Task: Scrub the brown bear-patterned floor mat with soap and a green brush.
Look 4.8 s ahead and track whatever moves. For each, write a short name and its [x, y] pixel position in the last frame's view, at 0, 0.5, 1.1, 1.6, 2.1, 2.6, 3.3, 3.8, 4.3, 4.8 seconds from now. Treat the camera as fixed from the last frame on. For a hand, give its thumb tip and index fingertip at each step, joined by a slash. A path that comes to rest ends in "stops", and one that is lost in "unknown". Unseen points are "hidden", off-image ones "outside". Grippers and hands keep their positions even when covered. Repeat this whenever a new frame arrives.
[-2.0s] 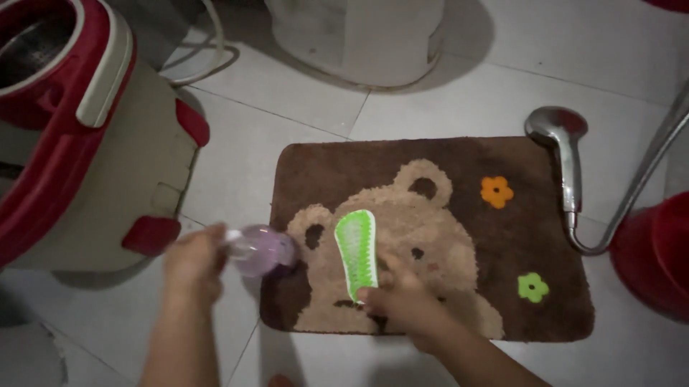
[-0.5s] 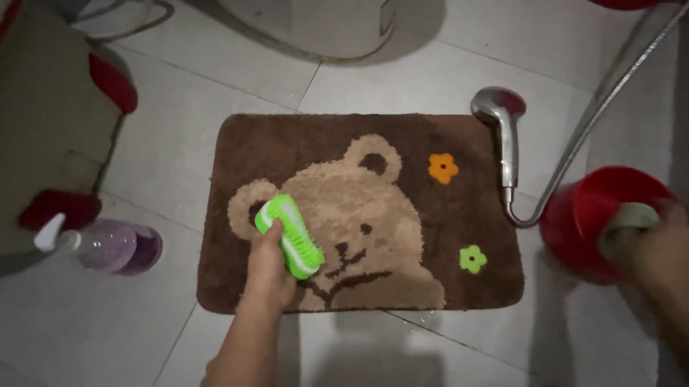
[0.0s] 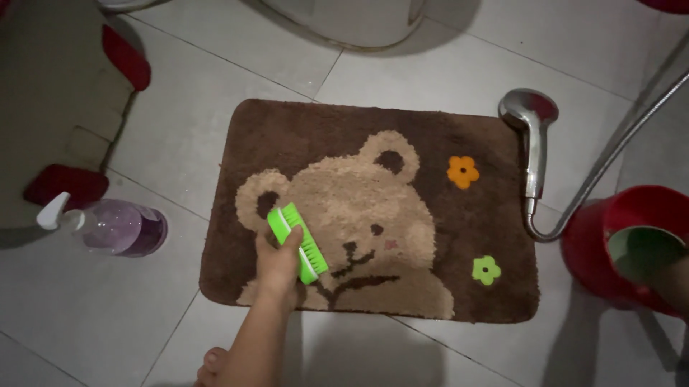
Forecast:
green scrub brush: [297, 243] [300, 242] [311, 245] [312, 244] [310, 244] [324, 234] [257, 250] [248, 255] [326, 223] [304, 238]
pale green cup: [649, 255] [648, 252] [647, 260] [640, 254] [636, 250] [603, 204] [384, 250] [380, 251] [362, 241] [350, 237]
left hand: [298, 227]/[271, 225] [302, 227]/[280, 224] [316, 233]/[299, 228] [317, 232]/[294, 229] [315, 233]/[292, 228] [347, 237]/[303, 223] [290, 254]/[249, 229] [280, 254]/[248, 233] [338, 243]/[317, 216] [310, 267]/[290, 245]

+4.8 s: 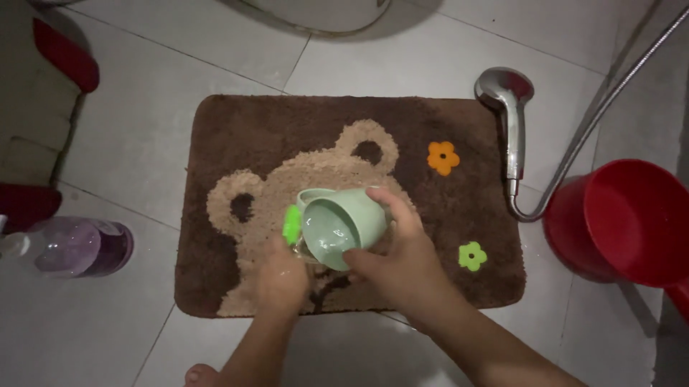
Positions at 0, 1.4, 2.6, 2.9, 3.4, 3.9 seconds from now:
green scrub brush: [292, 229] [266, 232] [301, 210] [280, 207] [267, 221] [298, 201]
left hand: [300, 258]/[278, 237] [278, 256]/[267, 216] [318, 244]/[310, 217] [283, 233]/[280, 189] [282, 245]/[256, 202] [322, 241]/[303, 215]
right hand: [349, 257]/[370, 188] [352, 252]/[379, 197] [350, 257]/[374, 198] [357, 254]/[383, 196] [346, 253]/[370, 199] [344, 249]/[367, 188]

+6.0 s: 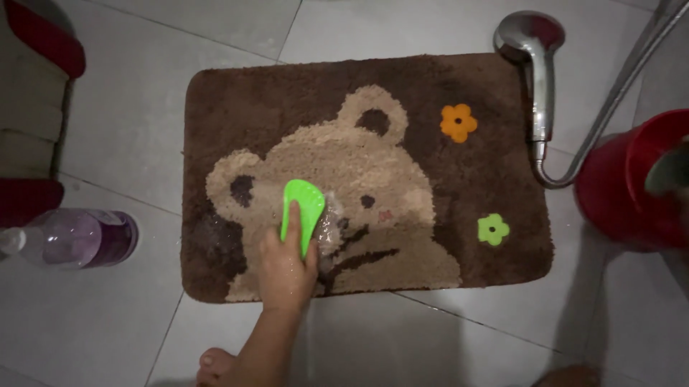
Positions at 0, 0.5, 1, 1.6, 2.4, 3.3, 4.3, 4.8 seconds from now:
green scrub brush: [301, 215] [298, 209] [366, 216] [392, 213] [390, 221] [361, 212] [361, 211] [372, 197]
pale green cup: hidden hidden hidden [450, 196] [562, 175] [648, 204] hidden hidden
left hand: [311, 245]/[289, 206] [313, 244]/[282, 197] [366, 249]/[342, 199] [383, 235]/[389, 213] [391, 256]/[371, 209] [371, 248]/[347, 213] [297, 237]/[269, 207] [303, 285]/[241, 216]

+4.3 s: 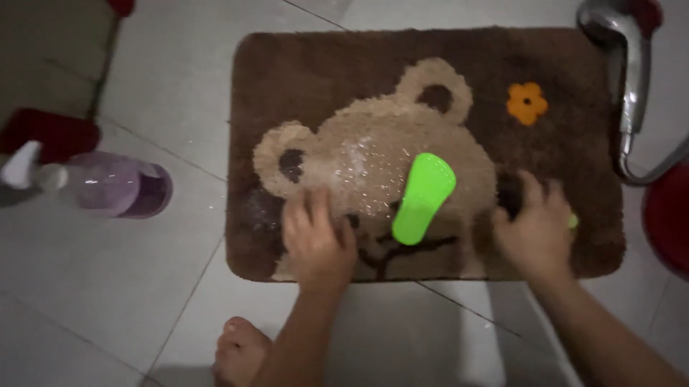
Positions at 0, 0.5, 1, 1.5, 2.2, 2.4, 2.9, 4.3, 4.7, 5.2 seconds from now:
green scrub brush: [423, 198] [436, 184] [374, 204] [474, 164] [373, 205] [429, 177] [475, 157] [509, 187] [390, 209] [556, 192]
left hand: [351, 219]/[326, 186] [353, 268]/[292, 192] [343, 267]/[274, 187] [346, 262]/[278, 185] [349, 257]/[279, 184] [348, 248]/[279, 184] [346, 258]/[275, 184] [345, 259]/[277, 183] [344, 235]/[278, 183] [345, 255]/[277, 180]
right hand: [488, 217]/[518, 175] [409, 221]/[426, 161] [392, 230]/[357, 202] [488, 211]/[461, 165] [377, 213]/[375, 195] [434, 204]/[416, 182] [475, 190]/[470, 144] [516, 223]/[500, 182] [405, 219]/[415, 201] [537, 221]/[548, 179]

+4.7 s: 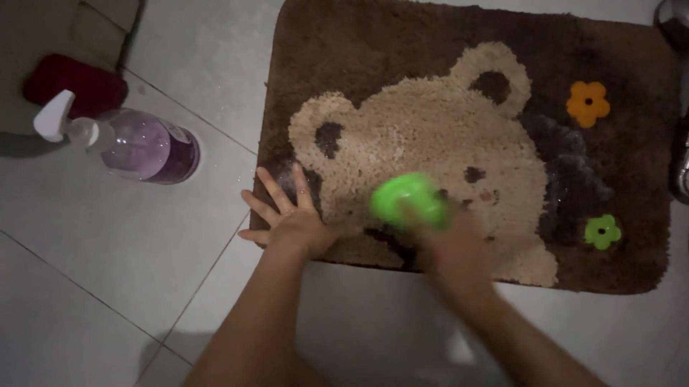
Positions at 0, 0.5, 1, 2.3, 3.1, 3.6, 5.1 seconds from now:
green scrub brush: [412, 204] [590, 199] [475, 176] [521, 199] [526, 195] stops
clear bottle of purple soap: [148, 145] [148, 145] [148, 145] [159, 114] [283, 163] [498, 298] [375, 283]
white soap pump with tube: [65, 121] [65, 121] [65, 121] [52, 115] [167, 33] [637, 241] outside
left hand: [362, 227]/[294, 166] [361, 248]/[294, 163] [362, 245]/[294, 163] [146, 122]/[129, 101] [301, 212]/[209, 43] [522, 352]/[502, 157] [410, 321]/[420, 224]
right hand: [427, 215]/[438, 197] [563, 228]/[581, 185] [485, 208]/[467, 182] [510, 234]/[512, 197] [492, 228]/[486, 204] [522, 228]/[531, 201] outside

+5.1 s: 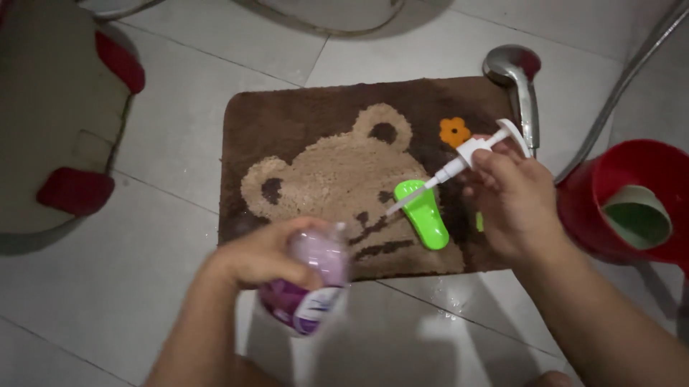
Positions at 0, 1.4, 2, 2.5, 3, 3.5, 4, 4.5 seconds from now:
clear bottle of purple soap: [307, 277] [239, 225] [248, 159] [278, 181] [320, 207] [332, 219] [362, 250] [364, 259]
white soap pump with tube: [474, 153] [475, 182] [478, 178] [479, 178] [469, 161] [451, 165] [401, 236] [405, 253]
left hand: [321, 286]/[337, 229] [245, 249]/[268, 183] [250, 205]/[248, 127] [276, 199]/[282, 123] [316, 248]/[311, 138] [331, 261]/[333, 141] [347, 291]/[374, 168] [347, 302]/[385, 193]
right hand: [479, 156]/[483, 144] [475, 189]/[474, 173] [479, 183]/[492, 161] [485, 178]/[508, 153] [478, 167]/[508, 140] [456, 178]/[492, 140] [401, 255]/[395, 225] [391, 263]/[390, 207]

